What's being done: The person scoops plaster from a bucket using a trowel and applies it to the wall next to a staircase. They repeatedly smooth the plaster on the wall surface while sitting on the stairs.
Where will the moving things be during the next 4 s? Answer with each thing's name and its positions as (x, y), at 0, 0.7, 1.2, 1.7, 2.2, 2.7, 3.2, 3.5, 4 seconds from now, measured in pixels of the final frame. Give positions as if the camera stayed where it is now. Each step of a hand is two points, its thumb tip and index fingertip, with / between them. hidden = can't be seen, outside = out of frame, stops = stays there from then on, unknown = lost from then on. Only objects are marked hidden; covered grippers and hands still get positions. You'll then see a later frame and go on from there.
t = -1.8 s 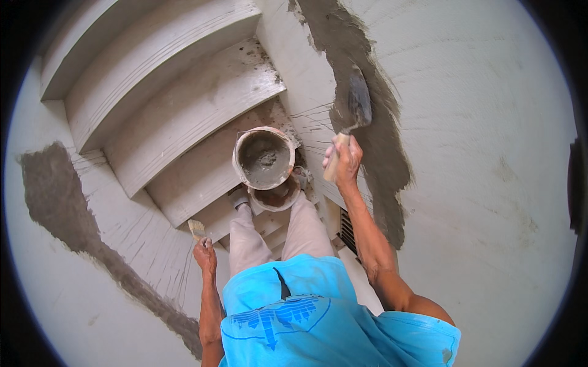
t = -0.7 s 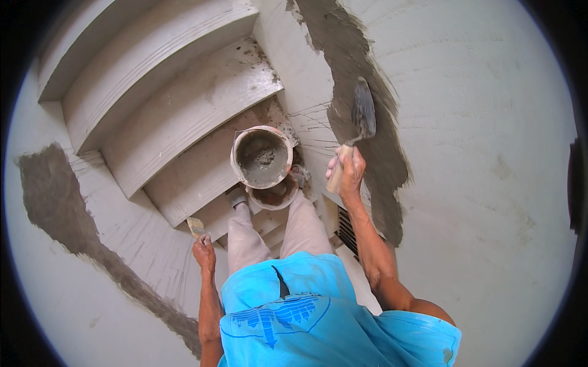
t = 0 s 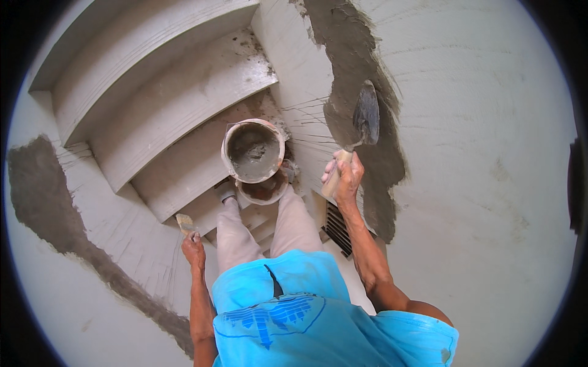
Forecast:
metal trowel with wooden handle: (362, 138) (375, 131) (377, 125) (379, 127) (380, 126) (363, 72) (356, 64) (368, 82) (370, 76)
right hand: (342, 161)/(337, 156) (357, 152)/(347, 148) (359, 148)/(350, 146) (361, 149)/(351, 146) (359, 147)/(348, 144) (348, 95)/(339, 96) (341, 88)/(333, 89) (350, 107)/(339, 107) (352, 98)/(342, 100)

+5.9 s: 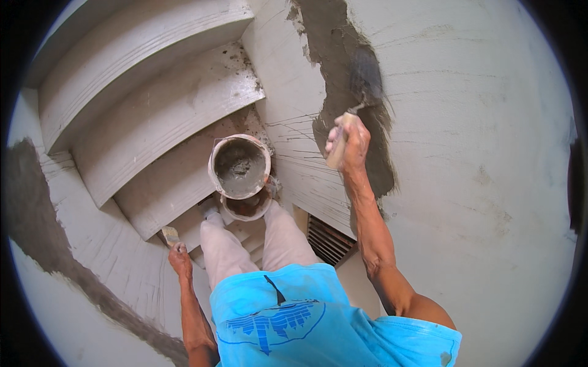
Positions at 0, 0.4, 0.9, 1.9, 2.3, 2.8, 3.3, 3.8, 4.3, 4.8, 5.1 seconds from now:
metal trowel with wooden handle: (363, 98) (347, 93) (353, 109) (370, 125) (366, 98) (372, 115) (346, 104) (358, 127) (370, 135) (370, 145) (366, 125)
right hand: (347, 125)/(338, 124) (331, 118)/(323, 118) (332, 129)/(325, 129) (350, 145)/(339, 144) (349, 120)/(338, 121) (352, 135)/(342, 134) (330, 128)/(323, 127) (338, 148)/(331, 145) (349, 157)/(339, 153) (349, 165)/(342, 161) (348, 151)/(340, 148)

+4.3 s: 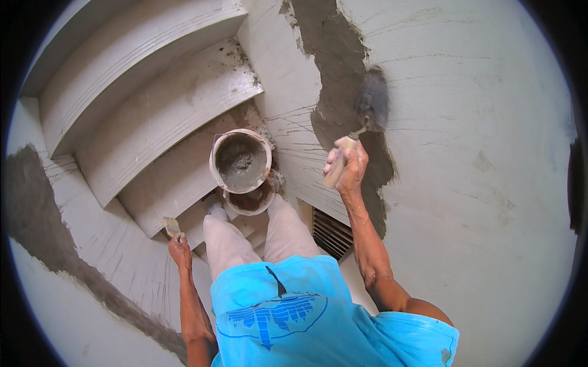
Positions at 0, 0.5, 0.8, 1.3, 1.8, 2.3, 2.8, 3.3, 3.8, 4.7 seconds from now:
metal trowel with wooden handle: (367, 123) (367, 133) (363, 113) (353, 103) (356, 113) (344, 111) (348, 127) (350, 136) (350, 141) (351, 121)
small paintbrush: (173, 229) (173, 227) (174, 224) (174, 225) (175, 224) (173, 222) (170, 223) (167, 223) (163, 225) (159, 226)
left hand: (182, 234)/(183, 235) (182, 232)/(182, 232) (182, 230)/(182, 230) (183, 232)/(183, 232) (183, 230)/(182, 229) (181, 229)/(180, 228) (180, 228)/(179, 228) (178, 229)/(176, 229) (174, 231)/(173, 232) (170, 233)/(169, 232)
right hand: (346, 146)/(336, 143) (347, 155)/(340, 151) (345, 140)/(338, 138) (338, 130)/(329, 130) (341, 141)/(333, 139) (330, 136)/(322, 135) (333, 151)/(326, 148) (334, 158)/(327, 156) (333, 160)/(325, 160) (338, 139)/(332, 139)

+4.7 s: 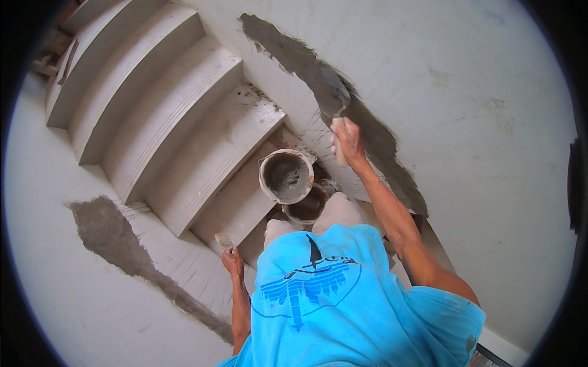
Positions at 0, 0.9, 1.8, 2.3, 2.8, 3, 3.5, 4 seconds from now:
metal trowel with wooden handle: (341, 108) (326, 97) (323, 109) (344, 107) (340, 111) (352, 135) (332, 120) (335, 126)
small paintbrush: (225, 243) (224, 244) (215, 247) (216, 247) (214, 240) (216, 247) (212, 239) (215, 248)
left hand: (234, 247)/(234, 248) (234, 248)/(233, 249) (226, 249)/(226, 250) (227, 249)/(227, 250) (224, 243)/(225, 246) (226, 250)/(226, 253) (222, 243)/(222, 247) (226, 251)/(225, 255)
right hand: (335, 127)/(334, 130) (322, 117)/(323, 122) (318, 127)/(318, 130) (332, 128)/(330, 131) (333, 130)/(330, 134) (345, 154)/(343, 156) (328, 137)/(329, 140) (334, 141)/(333, 144)

